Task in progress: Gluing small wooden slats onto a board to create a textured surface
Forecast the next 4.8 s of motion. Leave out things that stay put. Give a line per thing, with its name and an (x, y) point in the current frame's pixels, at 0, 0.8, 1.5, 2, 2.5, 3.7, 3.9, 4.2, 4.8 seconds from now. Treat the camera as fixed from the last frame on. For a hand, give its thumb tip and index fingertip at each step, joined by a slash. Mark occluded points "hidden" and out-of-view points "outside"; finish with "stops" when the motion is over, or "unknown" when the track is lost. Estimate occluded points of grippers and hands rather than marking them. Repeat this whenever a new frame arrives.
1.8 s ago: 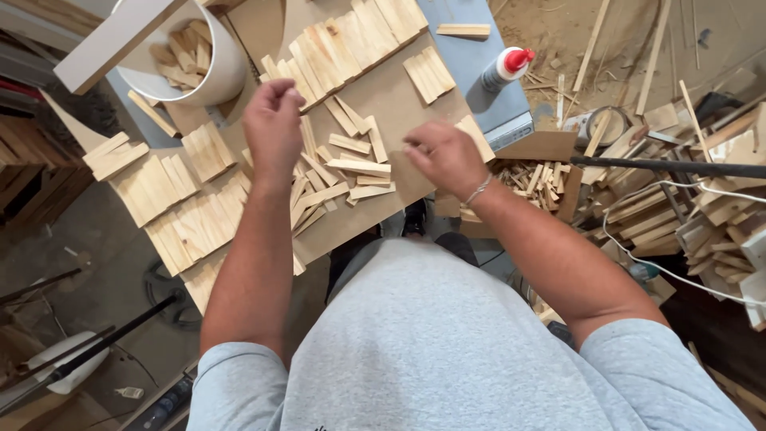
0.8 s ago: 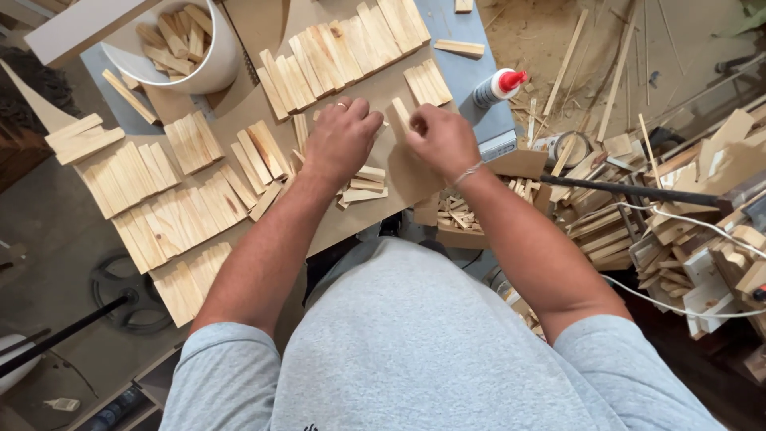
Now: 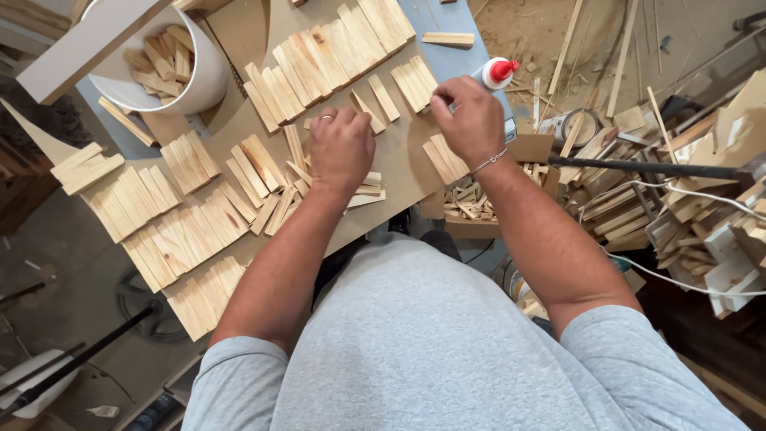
pale wooden slat: (383, 97) (406, 147) (431, 167) (434, 166) (435, 164) hidden hidden hidden (430, 165)
tapered wooden slat: (367, 111) (367, 111) (367, 111) (367, 111) (367, 111) (367, 111) (358, 123) (365, 129) (403, 184)
left hand: (361, 131)/(364, 130) (407, 177)/(412, 167) (450, 191)/(434, 186) (455, 187)/(441, 183) (455, 187)/(442, 181) (319, 210)/(317, 218) (320, 217)/(318, 225) (308, 228)/(306, 233) (397, 219)/(403, 194)
right hand: (438, 97)/(436, 101) (416, 187)/(426, 187) (480, 159)/(479, 148) (479, 162)/(478, 149) (482, 160)/(478, 148) (414, 159)/(415, 142) (367, 142)/(376, 128) (366, 147)/(380, 141) (423, 219)/(428, 223)

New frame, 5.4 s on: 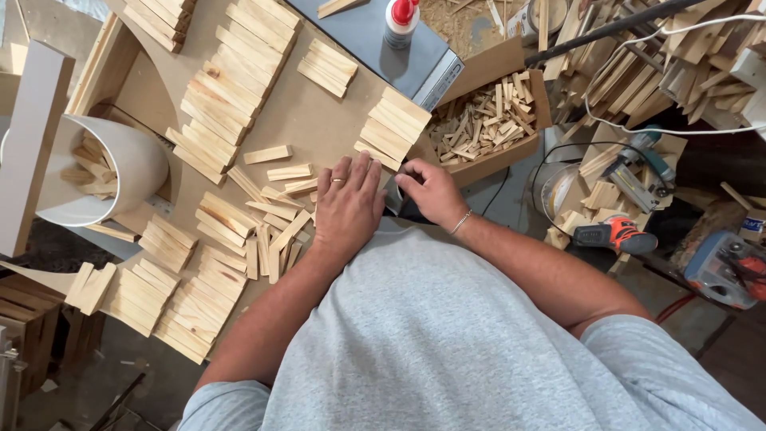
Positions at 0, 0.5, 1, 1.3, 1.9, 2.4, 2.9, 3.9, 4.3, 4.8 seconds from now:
tapered wooden slat: (377, 156) (373, 154) (355, 164) (340, 175) hidden hidden hidden hidden hidden hidden
pale pointed wooden slat: hidden hidden hidden (308, 187) (308, 187) (306, 188) (347, 174) (293, 124) (199, 117) (186, 113)
bunch of wooden slats: (202, 150) (202, 150) (202, 150) (202, 150) (202, 150) (202, 150) (202, 150) (202, 150) (202, 150) (179, 149)
left hand: (383, 193)/(377, 163) (376, 192)/(366, 173) (327, 233)/(317, 226) (297, 252)/(289, 246) (271, 291)/(265, 290) (270, 255)/(265, 253) (325, 210)/(316, 205) (199, 267)/(212, 272) (198, 294)/(211, 296) (226, 174)/(186, 150)
right hand: (398, 176)/(398, 175) (389, 180)/(401, 168) (374, 183)/(387, 186) (362, 183)/(368, 180) (184, 20)/(192, 14) (326, 197)/(330, 179) (368, 194)/(380, 193) (318, 148)/(323, 141) (228, 136)/(231, 138) (211, 138)/(217, 135)

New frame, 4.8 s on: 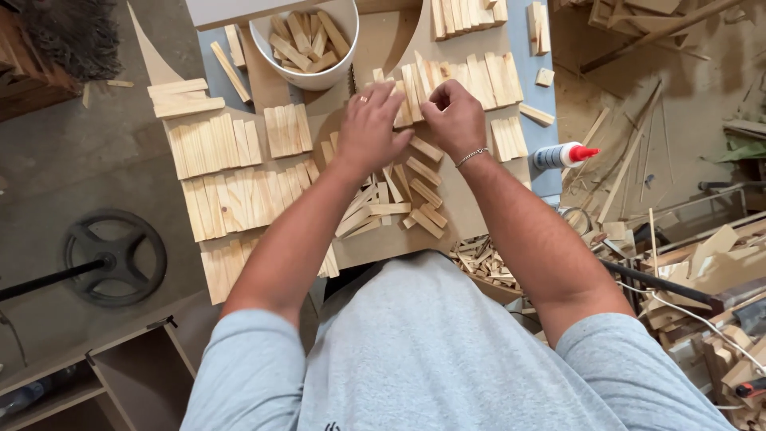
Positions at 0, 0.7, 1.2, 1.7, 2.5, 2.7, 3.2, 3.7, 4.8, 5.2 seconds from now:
pale pointed wooden slat: (423, 75) (395, 88) (401, 93) stops
bunch of wooden slats: (381, 86) (369, 91) hidden hidden (377, 114) stops
short wooden slat: (426, 148) (426, 148) (426, 148) (426, 148) (426, 148) (438, 153) (475, 218) (490, 216) (488, 209) (489, 145)
left hand: (412, 132)/(405, 95) (395, 121)/(388, 99) (408, 135)/(402, 98) (418, 130)/(414, 101) (427, 149)/(425, 144) (435, 155)/(434, 150) (466, 240)/(475, 224) (473, 246)/(493, 231) (492, 233)/(490, 209) (491, 174)/(494, 148)
right hand: (429, 105)/(435, 107) (396, 111)/(406, 111) (464, 127)/(472, 140) (460, 197)/(464, 199) (448, 174)/(455, 161) (450, 170)/(455, 159) (484, 237)/(492, 246) (489, 244)/(493, 238) (481, 250)/(478, 243) (472, 255)/(468, 248)

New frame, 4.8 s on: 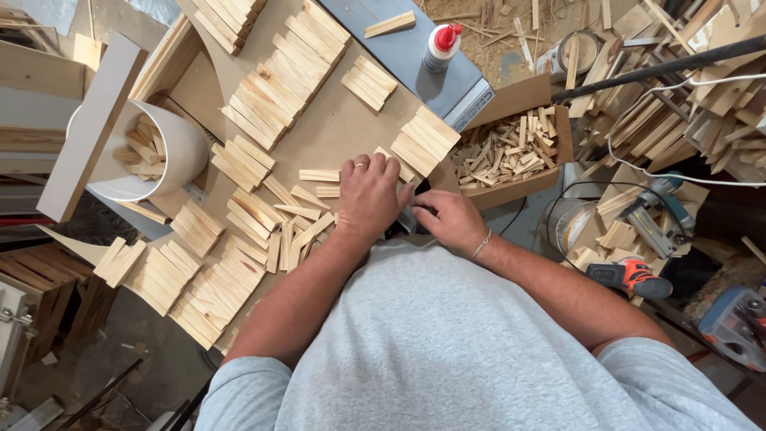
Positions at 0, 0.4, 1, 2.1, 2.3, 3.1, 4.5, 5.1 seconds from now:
short wooden slat: (395, 165) (354, 105) stops
wedge-shaped wooden slat: hidden hidden hidden (362, 181) (374, 189) (401, 169) stops
thin pale wooden slat: hidden hidden hidden hidden hidden hidden (357, 209) (343, 219)
left hand: (412, 186)/(391, 169) (376, 130)/(355, 107) (381, 122)/(359, 106) (354, 214)/(342, 195) (353, 204)/(353, 192) (400, 197)/(399, 177) (319, 215)/(314, 204) (330, 237)/(319, 212)
right hand: (413, 209)/(410, 202) (414, 215)/(409, 210) (404, 217)/(402, 213) (375, 181)/(375, 165) (387, 192)/(389, 176) (418, 191)/(419, 193) (357, 216)/(361, 215) (347, 235)/(349, 243)

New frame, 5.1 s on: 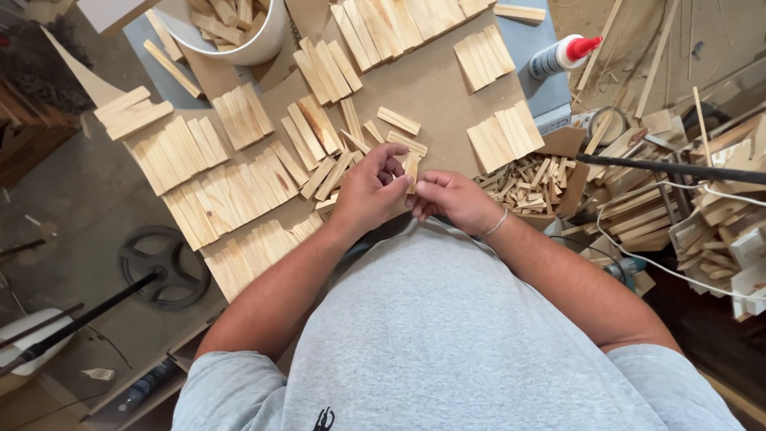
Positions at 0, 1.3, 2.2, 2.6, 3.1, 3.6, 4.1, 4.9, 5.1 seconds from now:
thin pale wooden slat: (410, 170) (355, 193) (450, 151) (462, 146) (472, 153) stops
small pale wooden slat: hidden hidden (416, 165) (459, 171) (474, 173) (476, 173) (455, 173) (450, 166) (456, 180)
left hand: (409, 179)/(405, 151) (335, 202)/(329, 205) (410, 186)/(410, 183) (459, 178)/(455, 175) (470, 176)/(471, 175) (470, 175)/(470, 170) (450, 164)/(443, 163) (450, 182)/(457, 173) (453, 181)/(459, 168)
right hand: (413, 186)/(412, 195) (373, 189)/(383, 188) (465, 167)/(465, 166) (473, 199)/(479, 178) (486, 186)/(485, 175) (480, 179)/(477, 179) (471, 195)/(462, 190) (457, 187)/(466, 190) (457, 193)/(469, 185)

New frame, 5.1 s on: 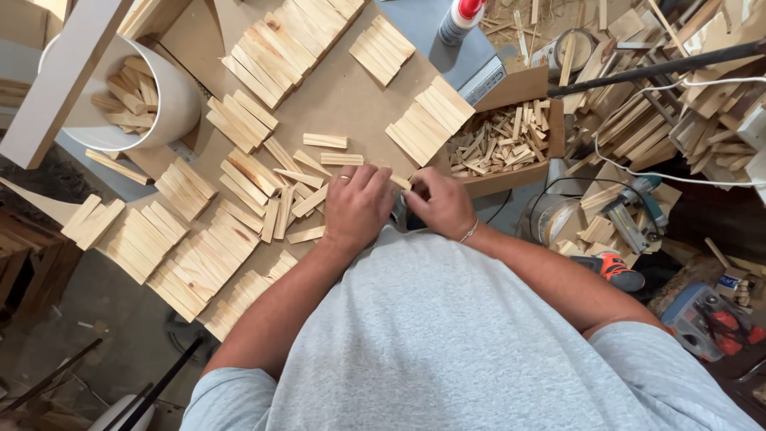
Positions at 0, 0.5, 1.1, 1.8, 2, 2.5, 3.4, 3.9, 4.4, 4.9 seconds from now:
thin pale wooden slat: (405, 146) (405, 146) (404, 145) (470, 126) (475, 110) (462, 76) (385, 98) (384, 88) (374, 75) (367, 99)
small pale wooden slat: (396, 181) (401, 161) (376, 156) (401, 149) (408, 150) (410, 147) (414, 146) (413, 149) (414, 151) (402, 158)
left hand: (389, 184)/(390, 171) (417, 185)/(405, 170) (398, 174)/(378, 173) (417, 172)/(404, 163) (427, 170)/(411, 164) (431, 162)/(416, 160) (433, 163)/(421, 160) (430, 162)/(420, 169) (435, 163)/(420, 168) (423, 171)/(409, 169)
right hand: (405, 191)/(414, 180) (421, 177)/(422, 176) (417, 172)/(417, 158) (471, 152)/(480, 148) (476, 136)/(488, 128) (469, 102)/(478, 91) (402, 114)/(411, 106) (411, 95)/(389, 86) (388, 93)/(392, 82) (383, 127)/(385, 102)

